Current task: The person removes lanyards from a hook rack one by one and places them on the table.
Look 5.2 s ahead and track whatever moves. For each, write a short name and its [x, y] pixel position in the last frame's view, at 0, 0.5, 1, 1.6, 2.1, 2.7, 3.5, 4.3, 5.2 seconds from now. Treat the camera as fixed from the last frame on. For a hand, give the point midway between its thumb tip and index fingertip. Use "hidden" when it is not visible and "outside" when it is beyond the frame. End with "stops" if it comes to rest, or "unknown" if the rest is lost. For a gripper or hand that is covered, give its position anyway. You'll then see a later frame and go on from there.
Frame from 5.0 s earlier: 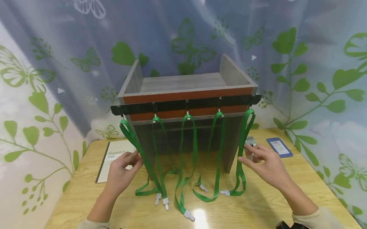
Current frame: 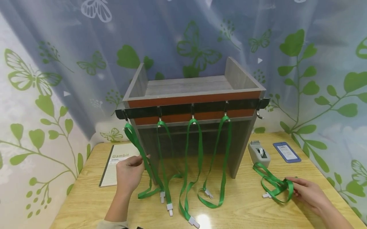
green lanyard with white clip: [276, 184] [288, 193] stops
green lanyard with white clip: [225, 165] [225, 165] [225, 165] [225, 165] [225, 165] [221, 163] [215, 160] [229, 146] [253, 164]
right hand: [279, 177] [281, 167] [272, 159] [249, 157] [231, 157] [217, 155] [213, 157] [223, 144] [247, 144]

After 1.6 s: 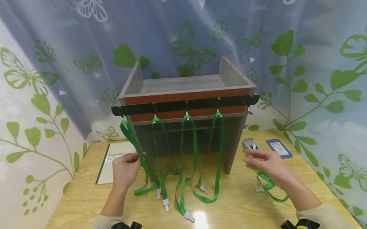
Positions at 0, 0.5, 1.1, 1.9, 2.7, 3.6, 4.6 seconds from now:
green lanyard with white clip: [219, 160] [219, 160] [215, 159] [209, 156] [223, 142] [244, 158] [253, 176]
right hand: [242, 153] [225, 153] [211, 152] [208, 153] [217, 140] [239, 139] [247, 158]

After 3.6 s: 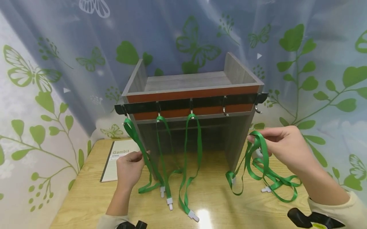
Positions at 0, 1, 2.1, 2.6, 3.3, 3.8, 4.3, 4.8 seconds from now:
green lanyard with white clip: [251, 159] [263, 176] [246, 182] [241, 185] [241, 184] [244, 185] stops
right hand: [246, 139] [253, 158] [243, 168] [239, 174] [242, 173] [242, 166] [234, 162] [216, 159]

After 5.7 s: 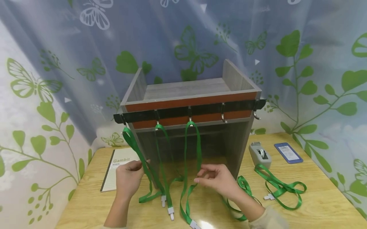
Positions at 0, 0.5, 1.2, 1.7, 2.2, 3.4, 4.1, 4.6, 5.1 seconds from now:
green lanyard with white clip: [192, 174] [190, 173] [188, 170] [199, 155] [199, 151] [210, 176] [210, 192] [213, 204] [211, 208]
right hand: [197, 170] [188, 173] [188, 170] [197, 153] [201, 143] [215, 159] [212, 176] [210, 181] [208, 190]

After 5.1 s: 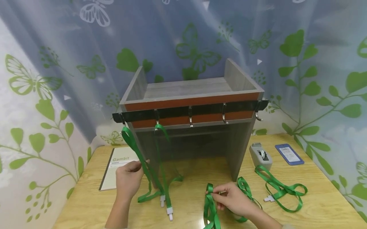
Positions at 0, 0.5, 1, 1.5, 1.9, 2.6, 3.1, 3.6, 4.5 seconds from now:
right hand: [208, 190] [207, 193] [208, 197] [211, 190] [209, 178] [210, 165] [220, 159] [231, 150] [241, 141]

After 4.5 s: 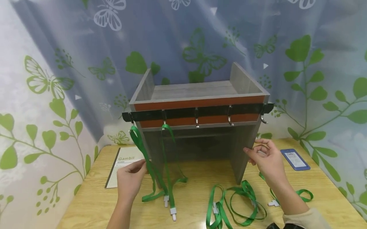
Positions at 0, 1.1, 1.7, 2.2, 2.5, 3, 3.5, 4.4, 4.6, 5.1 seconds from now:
green lanyard with white clip: [170, 172] [170, 172] [176, 167] [176, 163] [174, 152] [174, 155] [170, 152] [177, 185] [181, 193] [187, 202]
left hand: [151, 159] [171, 152] [183, 163] [181, 163] [178, 156] [170, 145] [164, 142] [173, 171] [178, 177] [184, 186]

